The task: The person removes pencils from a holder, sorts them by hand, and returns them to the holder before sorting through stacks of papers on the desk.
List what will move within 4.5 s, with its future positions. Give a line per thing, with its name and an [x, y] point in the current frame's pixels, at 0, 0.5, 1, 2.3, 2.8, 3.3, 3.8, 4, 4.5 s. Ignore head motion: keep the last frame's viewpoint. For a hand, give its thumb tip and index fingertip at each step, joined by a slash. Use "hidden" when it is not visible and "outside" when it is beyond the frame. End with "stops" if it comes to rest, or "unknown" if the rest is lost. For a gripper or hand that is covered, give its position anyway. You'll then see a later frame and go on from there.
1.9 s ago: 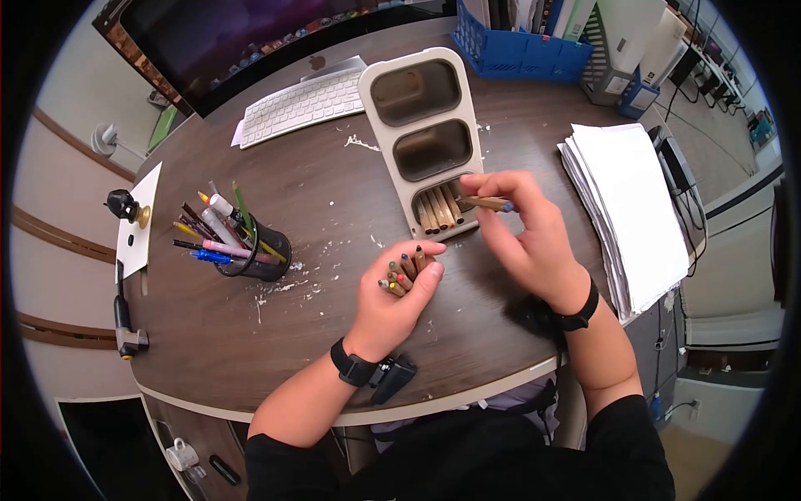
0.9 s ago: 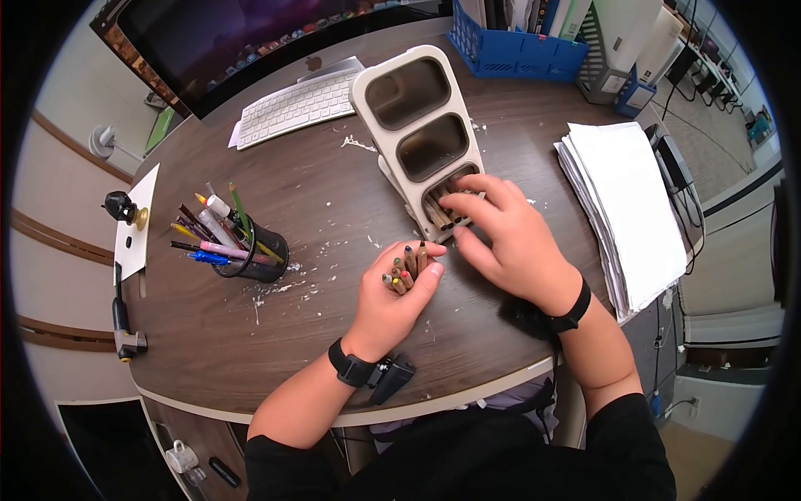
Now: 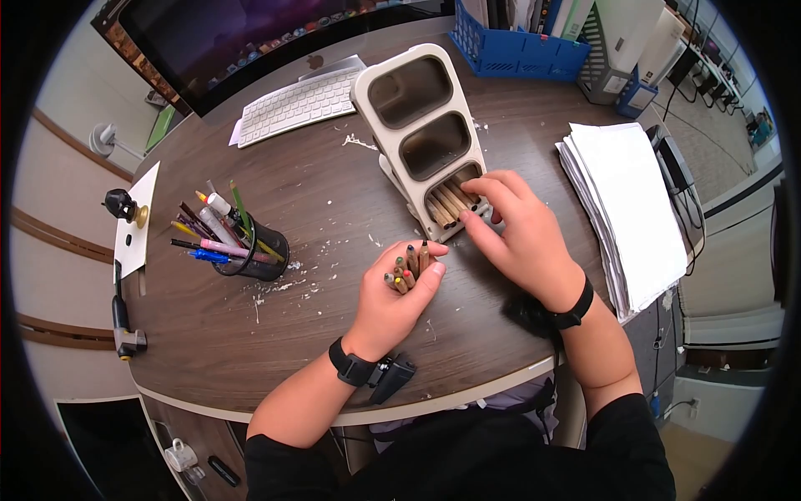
bunch of wooden colored pencils: [407, 268] [408, 268] [409, 268] [393, 276] [393, 270] [385, 279] [397, 282] [413, 283] [426, 280]
pair of wooden pencils: hidden hidden hidden [436, 205] [482, 183] [415, 155] stops
red-tipped wooden pencil: hidden hidden hidden hidden hidden hidden [418, 207] [449, 183] [405, 167]
green-tipped wooden pencil: hidden hidden hidden hidden hidden hidden [407, 267] [427, 273] [436, 272]
left hand: [436, 268]/[438, 251] [440, 269]/[439, 255] [440, 271]/[440, 256] [435, 269]/[445, 258] [431, 260]/[440, 248] [411, 253]/[427, 236] [438, 270]/[442, 246] [443, 278]/[447, 263] [449, 279]/[456, 266]
right hand: [469, 218]/[470, 194] [480, 214]/[470, 191] [473, 225]/[460, 194] [452, 261]/[421, 232] [474, 224]/[467, 187] [442, 280]/[439, 255] [464, 238]/[461, 213] [484, 206]/[483, 180] [458, 184]/[456, 149]

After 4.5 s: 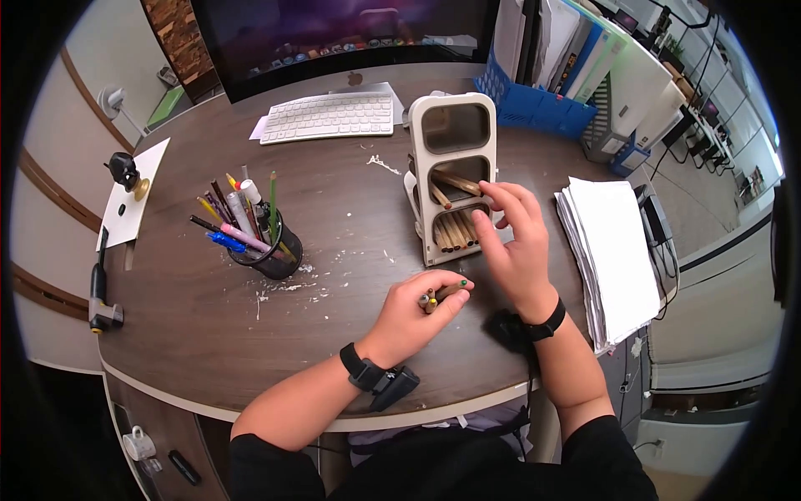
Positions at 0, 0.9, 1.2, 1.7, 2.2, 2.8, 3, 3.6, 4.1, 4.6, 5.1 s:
bunch of wooden colored pencils: [439, 296] [403, 302] [402, 305] [427, 302] [398, 301] [400, 299] [412, 309] [414, 290] [437, 237] [457, 188] [457, 188]
green-tipped wooden pencil: [451, 289] [428, 292] [448, 272] [496, 201] [458, 187] hidden hidden hidden hidden hidden hidden
plain wooden pencil: hidden hidden hidden hidden hidden [443, 268] [496, 191] [469, 184] hidden hidden hidden
blue-tipped wooden pencil: hidden hidden hidden hidden hidden hidden hidden [421, 282] [481, 184] stops
yellow-tipped wooden pencil: hidden hidden hidden hidden hidden hidden hidden [416, 295] [429, 300] [448, 267] [467, 176]
left hand: [461, 297]/[466, 287] [430, 276]/[442, 257] [443, 280]/[450, 259] [458, 291]/[463, 281] [435, 274]/[452, 281] [423, 287]/[441, 256] [457, 301]/[452, 289] [405, 275]/[432, 255] [433, 277]/[453, 264] [405, 262]/[437, 254] [422, 263]/[432, 252]
right hand: [480, 215]/[485, 186] [435, 327]/[442, 309] [469, 288]/[460, 262] [498, 219]/[501, 205] [462, 294]/[469, 280] [472, 272]/[474, 253] [520, 226]/[527, 205] [448, 303]/[447, 287] [501, 212]/[513, 187] [474, 289]/[473, 273] [504, 225]/[514, 194]

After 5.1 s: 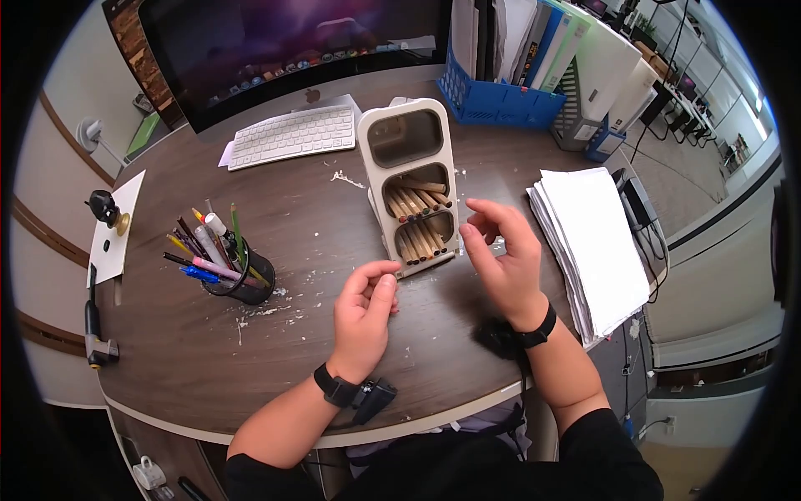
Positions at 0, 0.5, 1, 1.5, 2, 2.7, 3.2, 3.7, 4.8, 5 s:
bunch of wooden colored pencils: [414, 200] [414, 200] [407, 202] [408, 201] [392, 281] [381, 276] [385, 282] [362, 270] [367, 281] [382, 283]
brown wooden pencil: hidden hidden hidden hidden hidden hidden hidden hidden [411, 242] [431, 245]
left hand: [387, 278]/[397, 266] [391, 277]/[395, 262] [393, 276]/[391, 251] [362, 257]/[417, 262] [404, 279]/[418, 282] [407, 291]/[405, 287] [412, 291]/[411, 283] [385, 265]/[382, 263] [398, 284]/[381, 263] [407, 290]/[394, 270]
right hand: [467, 232]/[473, 199] [436, 236]/[435, 197] [411, 233]/[421, 191] [428, 243]/[421, 223] [428, 257]/[410, 225] [433, 242]/[414, 225] [428, 285]/[413, 269] [426, 272]/[415, 255] [424, 274]/[407, 262] [459, 280]/[443, 279]

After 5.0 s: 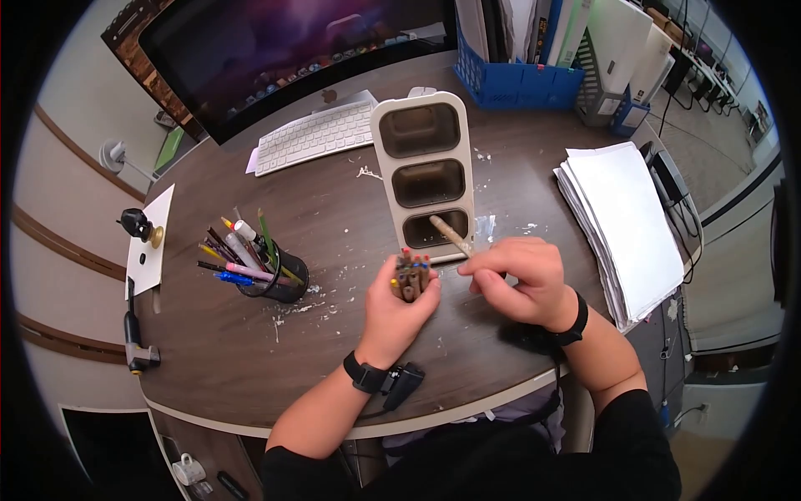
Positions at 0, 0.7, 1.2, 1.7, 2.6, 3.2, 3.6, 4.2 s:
bunch of wooden colored pencils: [411, 276] [410, 284] [407, 286] [410, 284] [429, 304] [431, 302] [421, 291] [401, 271]
brown wooden pencil: [453, 235] [423, 267] hidden hidden hidden hidden hidden hidden
pink-tipped wooden pencil: hidden hidden hidden hidden hidden hidden [464, 266] [474, 249]
left hand: [436, 281]/[422, 261] [444, 285]/[427, 263] [436, 282]/[427, 268] [443, 285]/[432, 273] [458, 315]/[453, 287] [456, 310]/[455, 277] [445, 298]/[442, 267] [427, 278]/[423, 260]
right hand: [483, 269]/[466, 270] [445, 297]/[424, 254] [452, 274]/[446, 239] [470, 247]/[469, 230] [451, 310]/[433, 277] [449, 295]/[441, 279] [467, 260]/[463, 242] [466, 251]/[471, 254]

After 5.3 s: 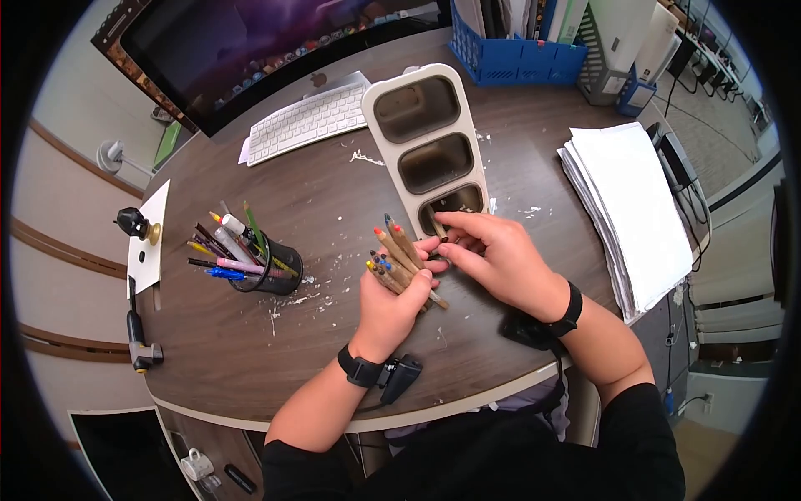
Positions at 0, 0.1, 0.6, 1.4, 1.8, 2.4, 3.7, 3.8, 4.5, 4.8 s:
bunch of wooden colored pencils: [399, 262] [398, 261] [406, 269] [404, 266] [404, 267] [418, 280] [419, 277] [415, 274] [424, 283] [425, 281]
dark-tipped wooden pencil: hidden hidden hidden hidden hidden hidden [447, 263] [443, 261] [477, 234] [479, 225]
left hand: [427, 270]/[425, 249] [423, 271]/[422, 252] [439, 277]/[435, 260] [434, 271]/[430, 256] [434, 274]/[431, 259] [449, 288]/[445, 266] [449, 285]/[433, 260] [445, 281]/[432, 260] [452, 285]/[443, 271] [452, 286]/[442, 275]
right hand: [450, 249]/[442, 217] [450, 249]/[440, 216] [451, 262]/[448, 244] [459, 247]/[459, 207] [464, 250]/[451, 221] [450, 273]/[441, 256] [465, 244]/[463, 210] [462, 264]/[456, 239] [489, 269]/[486, 251] [502, 256]/[488, 225]

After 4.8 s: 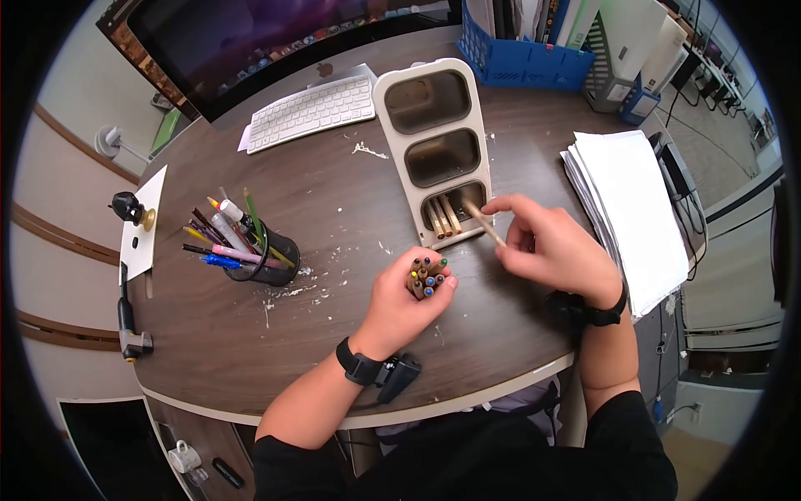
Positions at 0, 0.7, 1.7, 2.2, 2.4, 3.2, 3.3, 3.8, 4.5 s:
dark-tipped wooden pencil: [483, 222] [458, 212] [458, 212] [458, 212] [458, 212] [458, 212] [458, 212] [458, 212] hidden
green-tipped wooden pencil: hidden [435, 258] [486, 214] [464, 209] [466, 207] [470, 208] [470, 208] [470, 208] hidden
pale wooden pencil: hidden hidden hidden hidden hidden hidden hidden [496, 214] [467, 205]
right hand: [505, 254]/[492, 223] [462, 262]/[458, 218] [503, 237]/[501, 215] [489, 231]/[484, 207] [488, 239]/[476, 202] [448, 285]/[445, 255] [446, 284]/[443, 255] [509, 233]/[502, 207] [483, 236]/[471, 208]

